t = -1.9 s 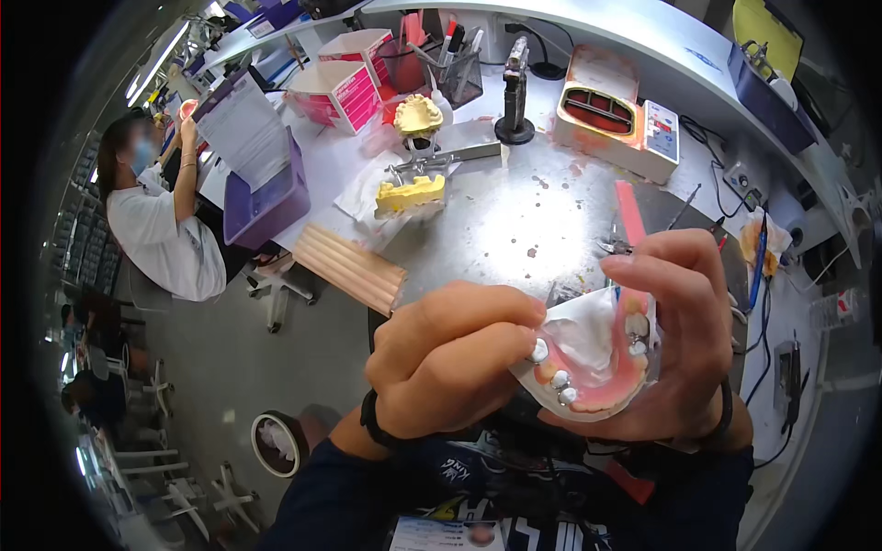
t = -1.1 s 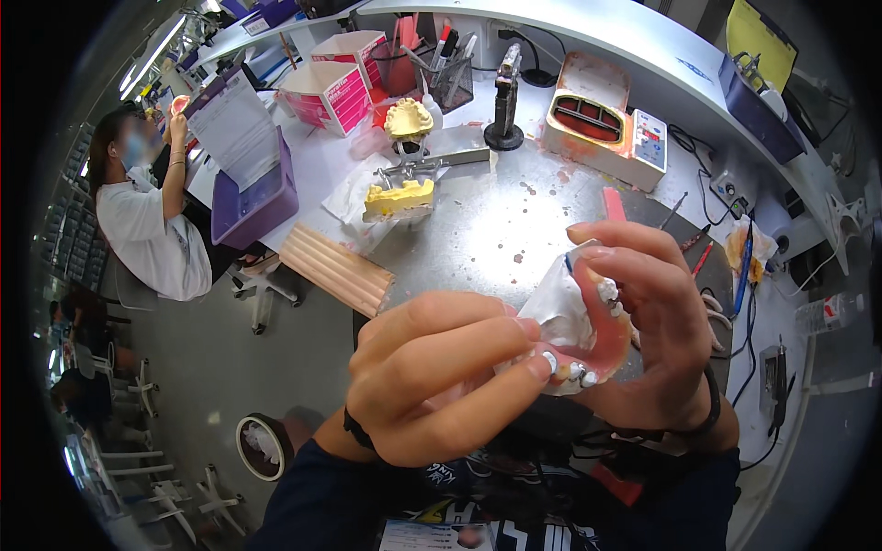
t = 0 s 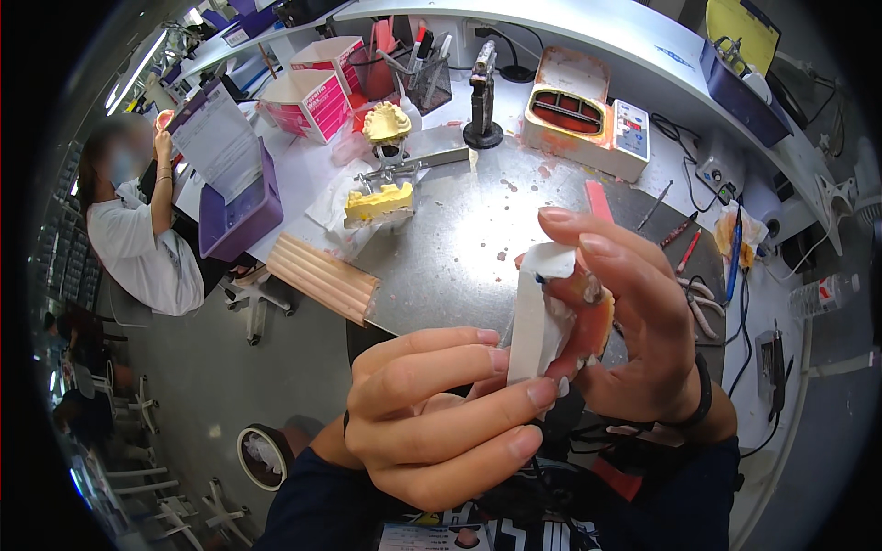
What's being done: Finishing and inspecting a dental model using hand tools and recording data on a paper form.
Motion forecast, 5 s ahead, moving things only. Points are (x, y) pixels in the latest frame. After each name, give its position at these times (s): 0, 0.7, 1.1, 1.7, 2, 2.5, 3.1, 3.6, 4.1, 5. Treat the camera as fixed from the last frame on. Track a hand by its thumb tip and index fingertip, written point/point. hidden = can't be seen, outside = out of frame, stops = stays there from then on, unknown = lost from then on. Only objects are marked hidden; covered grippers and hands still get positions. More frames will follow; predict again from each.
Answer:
white dental model with pink denture: (557, 317) (554, 311) (560, 321) (563, 326) (567, 332) (556, 324) (524, 357) (480, 310) (457, 234) (467, 228)
blue electric wax knife: (735, 251) (735, 251) (735, 251) (735, 251) (735, 251) (735, 251) (735, 251) (735, 251) (741, 209) (629, 168)
left hand: (527, 397)/(524, 421) (536, 395)/(532, 416) (536, 419)/(546, 429) (526, 331)/(535, 316) (531, 334)/(533, 315) (520, 323)/(531, 306) (557, 379)/(509, 329) (506, 312)/(481, 282) (462, 244)/(456, 219) (467, 233)/(479, 201)
right hand: (534, 345)/(586, 247) (557, 329)/(575, 221) (558, 339)/(585, 214) (529, 394)/(573, 252) (539, 406)/(577, 266) (532, 365)/(566, 292) (552, 398)/(561, 373) (583, 313)/(601, 261) (740, 238)/(744, 228) (641, 177)/(643, 162)

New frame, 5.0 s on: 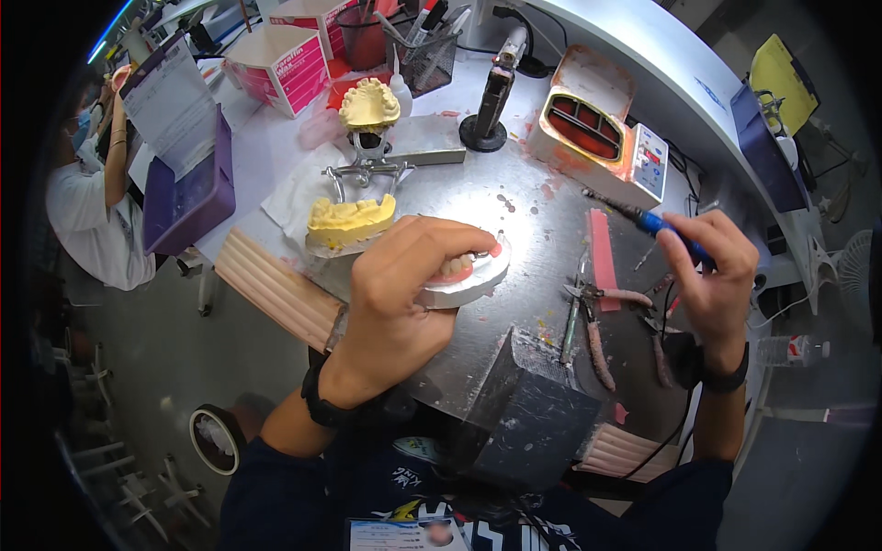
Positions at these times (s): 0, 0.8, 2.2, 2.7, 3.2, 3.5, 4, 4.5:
white dental model with pink denture: (466, 273) (483, 275) (489, 278) (486, 267) (495, 267) (504, 277) (489, 267) (480, 267)
blue electric wax knife: (659, 227) (650, 194) (624, 272) (644, 167) (650, 243) (615, 286) (643, 201) (664, 194)
left hand: (462, 273)/(488, 246) (467, 274)/(493, 246) (465, 284)/(482, 253) (455, 287)/(486, 236) (502, 293)/(499, 237) (509, 298)/(508, 249) (463, 284)/(495, 228) (458, 280)/(474, 231)
right hand: (665, 234)/(671, 218) (653, 210)/(668, 188) (635, 293)/(652, 263) (647, 172)/(662, 164) (664, 252)/(674, 237) (631, 304)/(649, 272) (650, 213)/(661, 199) (670, 200)/(678, 195)

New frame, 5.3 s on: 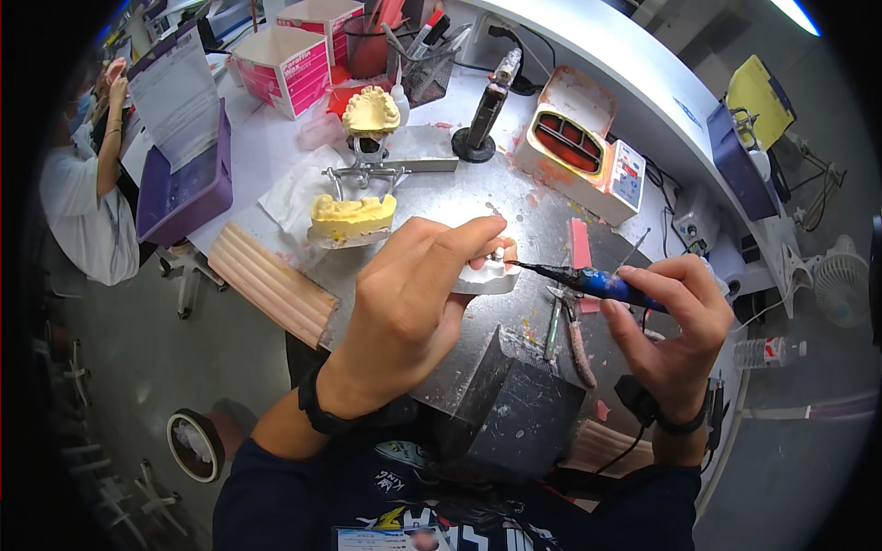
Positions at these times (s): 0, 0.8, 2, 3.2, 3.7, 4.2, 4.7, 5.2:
white dental model with pink denture: (489, 270) (475, 253) (509, 282) (502, 361) (466, 260) (472, 264) stops
blue electric wax knife: (597, 282) (636, 192) (647, 209) (620, 171) (607, 251) (579, 271) (583, 267) (614, 184)
left hand: (456, 279)/(491, 224) (455, 269)/(480, 218) (474, 297)/(507, 282) (491, 410)/(513, 302) (488, 326)/(451, 192) (497, 333)/(462, 200) (501, 326)/(457, 199) (491, 310)/(464, 206)
right hand: (610, 304)/(629, 272) (646, 201)/(653, 197) (651, 223)/(661, 210) (627, 175)/(642, 175) (626, 258)/(632, 245) (593, 290)/(608, 262) (594, 285)/(612, 258) (629, 195)/(636, 194)

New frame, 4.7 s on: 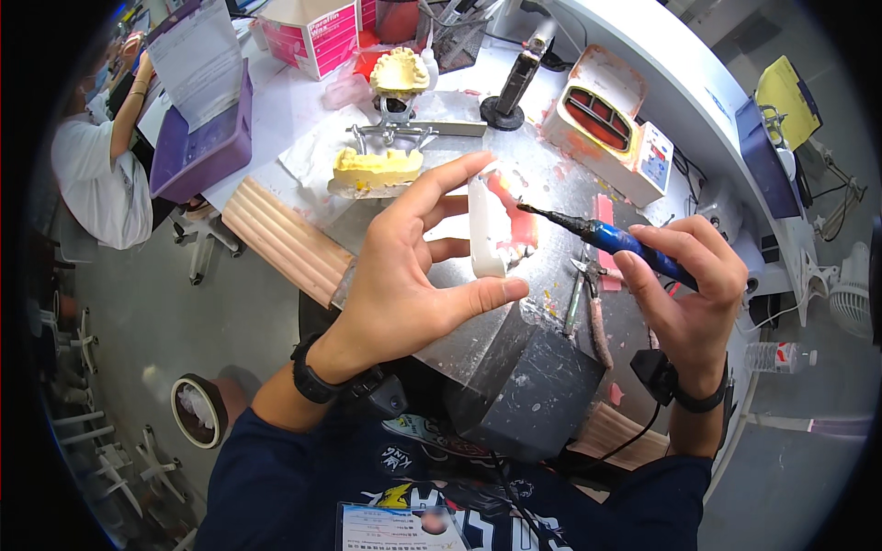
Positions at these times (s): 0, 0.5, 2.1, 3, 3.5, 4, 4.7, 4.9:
white dental model with pink denture: (500, 220) (499, 224) (460, 234) (373, 283) (188, 128) (215, 158) (214, 153) (221, 161)
blue electric wax knife: (612, 238) (643, 162) (713, 191) hidden hidden hidden hidden hidden
articulator with yellow dental casts: (389, 129) (389, 129) (389, 129) (389, 129) (389, 129) (371, 140) (187, 63) (188, 70)
white paper tissue: (313, 158) (313, 158) (313, 158) (313, 158) (313, 158) (313, 158) (211, 150) (223, 146)
left hand: (526, 289)/(488, 156) (514, 276)/(494, 166) (481, 292)/(463, 172) (388, 317)/(381, 222) (199, 142)/(176, 110) (210, 160)/(220, 112) (211, 157)/(213, 145) (228, 173)/(232, 148)
right hand: (622, 258)/(642, 231) (659, 174)/(665, 175) (718, 210)/(724, 199) (599, 219)/(599, 195) (364, 165)/(424, 121) (395, 226)/(416, 141) (167, 32)/(217, 31) (169, 53)/(219, 56)

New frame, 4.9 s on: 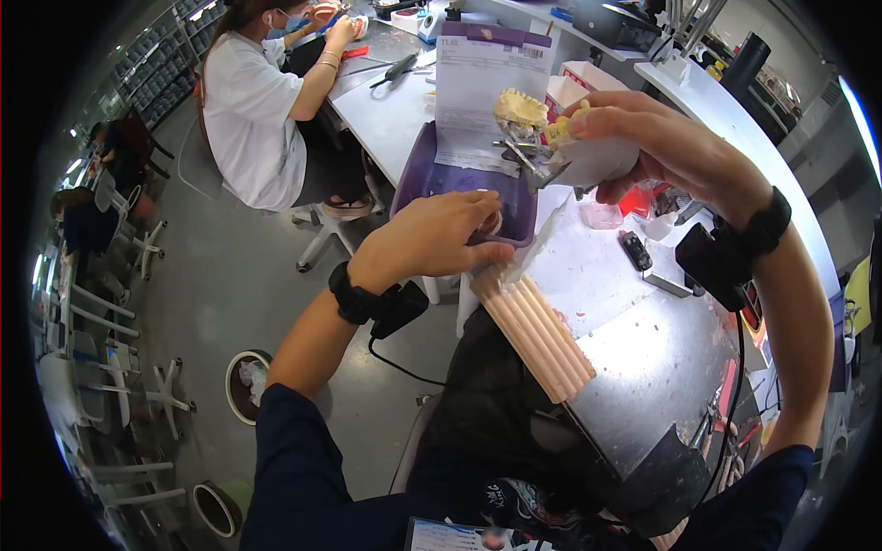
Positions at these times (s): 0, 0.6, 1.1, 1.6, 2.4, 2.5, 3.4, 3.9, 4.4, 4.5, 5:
white dental model with pink denture: (487, 222) (472, 211) (590, 274) (706, 382) (704, 394) (705, 394) (700, 405) (708, 408) (716, 377) (713, 376) (707, 386)
articulator with yellow dental casts: (554, 142) (638, 269) (640, 316) (656, 314) (685, 308) stops
white paper tissue: (543, 234) (554, 284) stops
left hand: (499, 243)/(497, 214) (454, 230)/(486, 203) (557, 295)/(619, 235) (672, 393)/(735, 332) (685, 447)/(741, 358) (687, 447)/(737, 355) (682, 456)/(741, 355) (685, 452)/(750, 356) (672, 420)/(743, 324) (672, 423)/(735, 325) (686, 444)/(727, 328)
right hand: (573, 122)/(565, 142) (648, 313)/(655, 279) (632, 392)/(647, 314) (700, 404)/(729, 375) (687, 426)/(733, 387) (682, 434)/(734, 387) (686, 448)/(733, 410) (680, 435)/(754, 393) (706, 403)/(772, 326) (707, 397)/(768, 327) (693, 430)/(760, 331)

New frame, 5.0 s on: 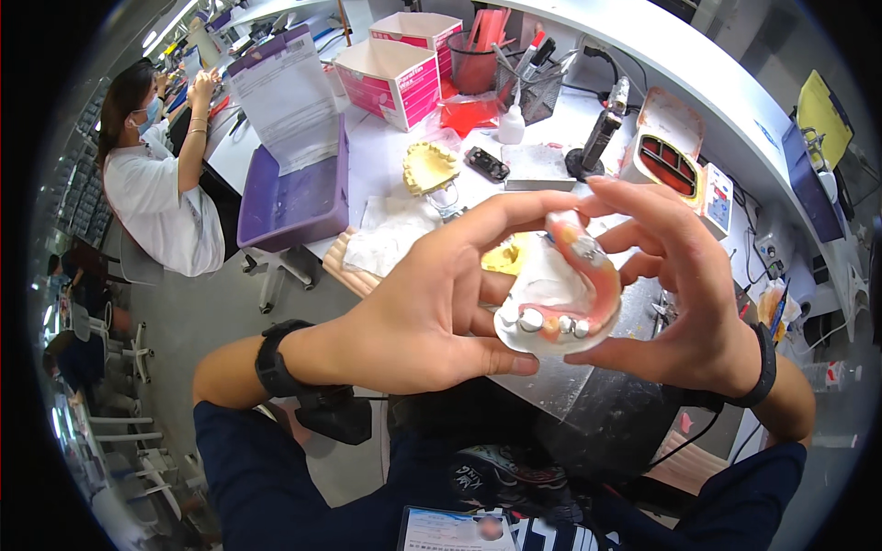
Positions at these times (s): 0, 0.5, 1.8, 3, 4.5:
white dental model with pink denture: (560, 289) (560, 312) (236, 172) (288, 202) (288, 202)
articulator with yellow dental casts: (455, 209) (455, 209) (455, 209) (454, 231) (308, 132)
paper form pad with pen: hidden hidden hidden (815, 436) (685, 306)
left hand: (541, 380)/(567, 200) (532, 419)/(590, 213) (239, 185)/(223, 149) (416, 177)/(418, 131) (310, 145)/(314, 93)
right hand: (582, 351)/(599, 181) (576, 378)/(618, 189) (850, 396)/(861, 379) (819, 455)/(819, 448) (709, 322)/(709, 299)

